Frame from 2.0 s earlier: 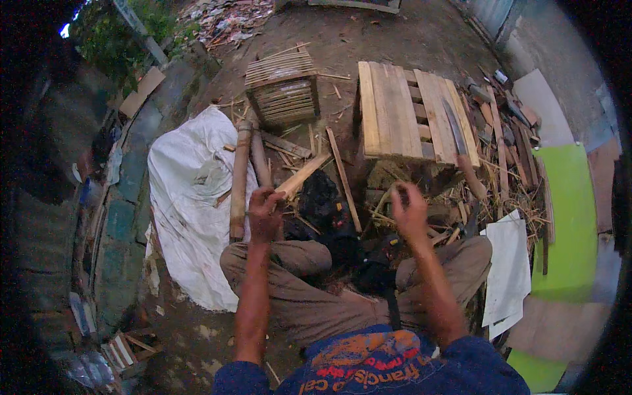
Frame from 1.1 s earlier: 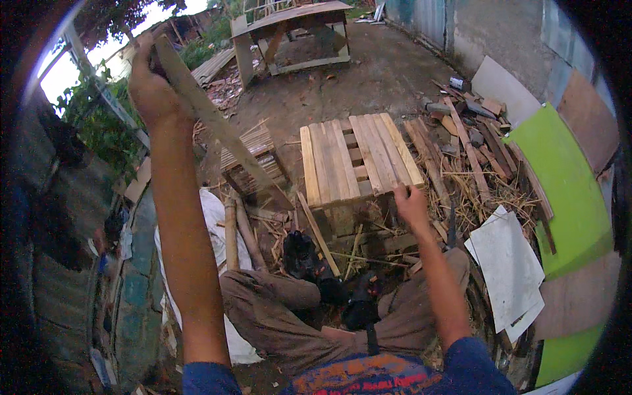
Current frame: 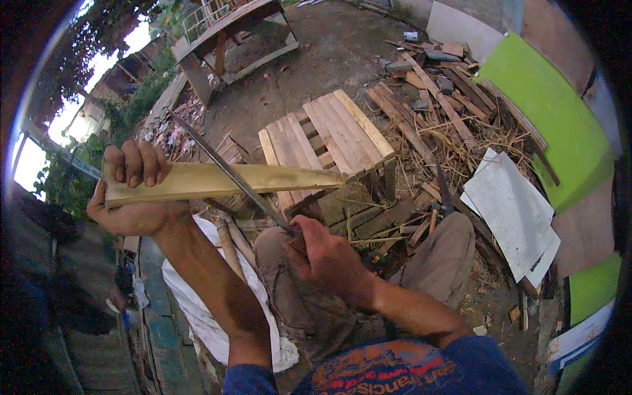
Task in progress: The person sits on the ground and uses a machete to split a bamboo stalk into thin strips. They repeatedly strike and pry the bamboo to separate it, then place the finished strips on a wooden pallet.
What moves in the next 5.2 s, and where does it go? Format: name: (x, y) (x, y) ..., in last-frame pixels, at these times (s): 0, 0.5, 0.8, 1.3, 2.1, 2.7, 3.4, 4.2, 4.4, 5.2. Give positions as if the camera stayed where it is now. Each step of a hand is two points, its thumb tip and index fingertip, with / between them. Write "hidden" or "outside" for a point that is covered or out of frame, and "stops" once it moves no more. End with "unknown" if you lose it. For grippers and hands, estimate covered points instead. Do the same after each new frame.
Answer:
split bamboo piece: (229, 180) (224, 192) (225, 194) (225, 192) (222, 179) (226, 179) (231, 178) (229, 211) (225, 213) (225, 214)
machete with wooden handle: (247, 190) (316, 188) (320, 196) (323, 189) (266, 181) (337, 194) (346, 198) (320, 185) (333, 198) (309, 193)
left hand: (96, 186)/(118, 176) (99, 204)/(121, 194) (101, 206)/(123, 194) (100, 206)/(119, 196) (89, 193)/(108, 180) (91, 197)/(110, 177) (96, 186)/(119, 173) (112, 256)/(122, 245) (115, 253)/(125, 243) (110, 253)/(121, 242)
right hand: (293, 241)/(303, 220) (328, 226)/(340, 219) (332, 228)/(340, 211) (336, 222)/(350, 218) (300, 232)/(311, 216) (345, 214)/(356, 211) (349, 218)/(359, 211) (338, 225)/(351, 218) (342, 227)/(354, 221) (336, 231)/(346, 223)

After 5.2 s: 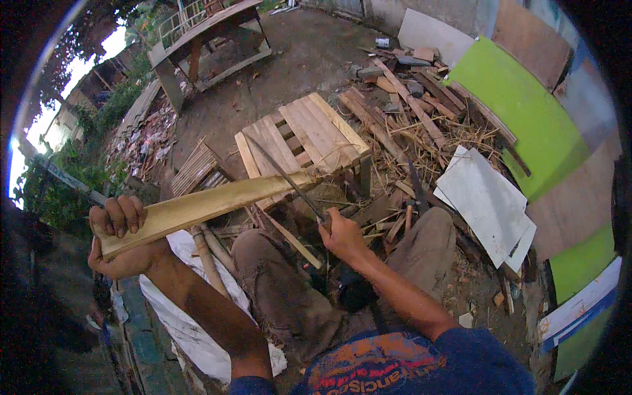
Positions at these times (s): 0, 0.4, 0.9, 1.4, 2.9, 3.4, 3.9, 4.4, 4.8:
split bamboo piece: (217, 200) (223, 203) (285, 184) (359, 177) (213, 142) (208, 188) (213, 191) (214, 194) (219, 189)
machete with wooden handle: (294, 187) (345, 178) (401, 133) (400, 99) (201, 141) (245, 177) (208, 195) (241, 202) (281, 182)
left hand: (93, 242)/(105, 230) (105, 262)/(112, 252) (174, 263)/(180, 261) (281, 185)/(282, 170) (105, 124)/(128, 94) (96, 210)/(112, 178) (97, 216)/(110, 189) (97, 220)/(114, 202) (93, 207)/(111, 186)
right hand: (322, 225)/(330, 217) (339, 214)/(348, 217) (368, 141)/(370, 150) (371, 154)/(381, 150) (248, 213)/(258, 190) (277, 234)/(284, 216) (260, 242)/(269, 221) (273, 238)/(280, 219) (295, 210)/(303, 196)

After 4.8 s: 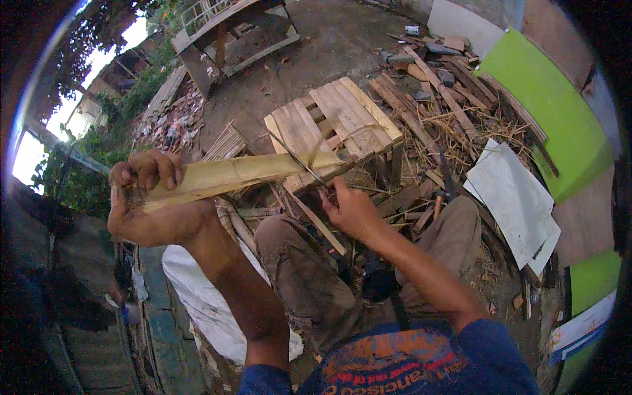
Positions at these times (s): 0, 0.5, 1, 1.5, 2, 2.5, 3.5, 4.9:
split bamboo piece: (242, 173) (246, 169) (249, 163) (250, 154) (254, 146) (256, 134) (234, 72) (269, 79)
machete with wooden handle: (306, 168) (291, 174) (238, 182) (332, 162) (319, 176) (349, 180) (297, 58) (344, 157)
left hand: (111, 193)/(130, 172) (106, 196)/(125, 174) (107, 186)/(124, 164) (108, 159)/(128, 140) (109, 132)/(129, 118) (116, 103)/(136, 98) (174, 32)/(187, 43) (187, 8)/(196, 21)
right hand: (320, 196)/(328, 183) (310, 207)/(319, 196) (301, 224)/(309, 204) (338, 192)/(349, 189) (328, 200)/(338, 195) (346, 199)/(356, 199) (320, 133)/(328, 127) (348, 187)/(354, 178)

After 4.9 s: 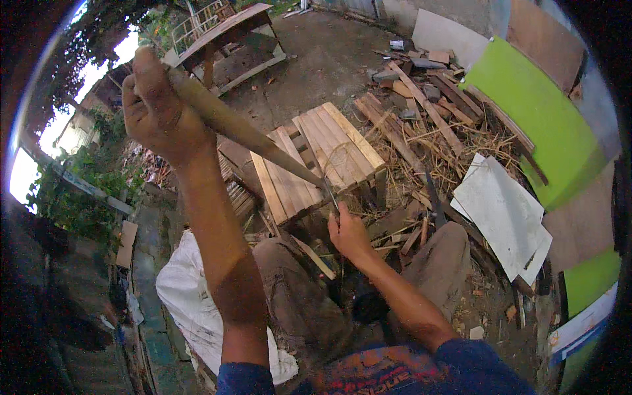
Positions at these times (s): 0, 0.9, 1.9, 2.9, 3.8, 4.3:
split bamboo piece: (242, 133) (279, 226) (221, 131) (234, 174) (240, 154) (229, 170)
machete with wooden handle: (329, 188) (379, 158) (336, 91) (313, 187) (347, 200) (340, 196)
left hand: (152, 63)/(167, 70) (177, 317)/(181, 309) (144, 60)/(161, 55) (130, 158)/(134, 145) (133, 127)/(139, 114) (117, 165)/(131, 147)
right hand: (333, 218)/(339, 208) (352, 167)/(359, 172) (352, 172)/(347, 161) (322, 216)/(323, 207) (349, 219)/(353, 216) (345, 230)/(351, 232)

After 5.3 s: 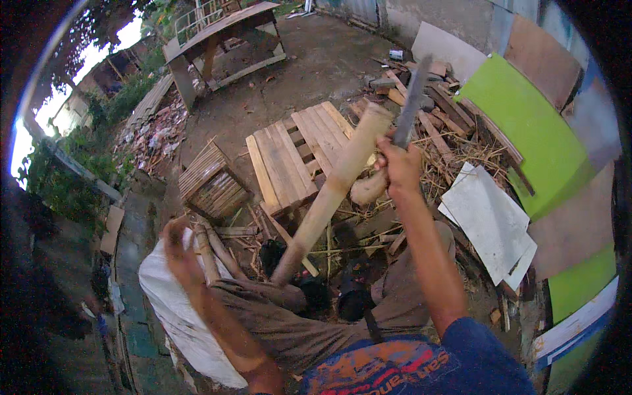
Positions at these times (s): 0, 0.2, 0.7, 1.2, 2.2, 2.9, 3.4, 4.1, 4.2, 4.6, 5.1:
split bamboo piece: (334, 193) (328, 197) (244, 128) (242, 119) (232, 145) (229, 147) (223, 127) (221, 103) (219, 106) (237, 146) (231, 164)
machete with wooden handle: (408, 114) (348, 104) (373, 114) (315, 142) (286, 160) (327, 181) (355, 193) (265, 101) (247, 97) (196, 140) (258, 176)
left hand: (168, 243)/(172, 224) (288, 161)/(292, 154) (133, 58)/(157, 45) (159, 52)/(158, 63) (125, 128)/(125, 129) (120, 110)/(125, 107) (122, 98)/(136, 82) (179, 40)/(181, 49) (177, 43)/(182, 48) (108, 120)/(136, 121) (101, 164)/(124, 168)
right hand: (376, 139)/(381, 142) (332, 159)/(339, 154) (374, 162)/(372, 158) (332, 184)/(334, 169) (308, 203)/(304, 171) (341, 217)/(343, 200) (355, 219)/(359, 206) (293, 168)/(291, 133) (281, 163)/(280, 124) (249, 213)/(238, 164) (279, 223)/(274, 190)

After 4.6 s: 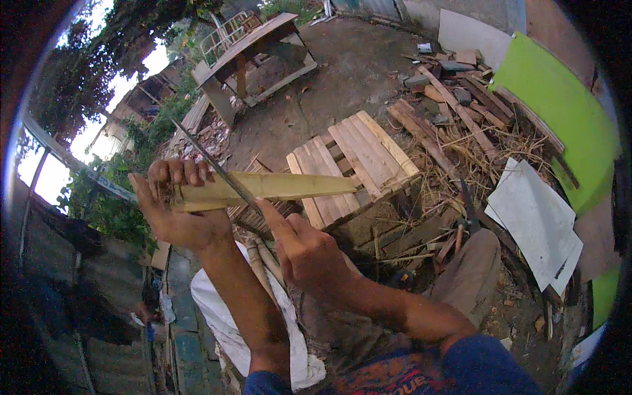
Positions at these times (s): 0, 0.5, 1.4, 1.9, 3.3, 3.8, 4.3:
split bamboo piece: (267, 187) (263, 205) (254, 209) (258, 212) (264, 231) stops
machete with wooden handle: (229, 180) (297, 204) (307, 202) (262, 219) (314, 210) (325, 201) (290, 220)
left hand: (139, 178)/(166, 177) (140, 219)/(163, 220) (124, 211)/(146, 224) (131, 216)/(149, 223) (143, 255)/(159, 253) (141, 254)/(156, 252) (139, 247)/(153, 248)
right hand: (287, 243)/(272, 199) (319, 248)/(313, 216) (320, 254)/(317, 223) (320, 264)/(315, 245) (342, 249)/(343, 244) (340, 248)/(347, 244) (341, 237)/(347, 236)

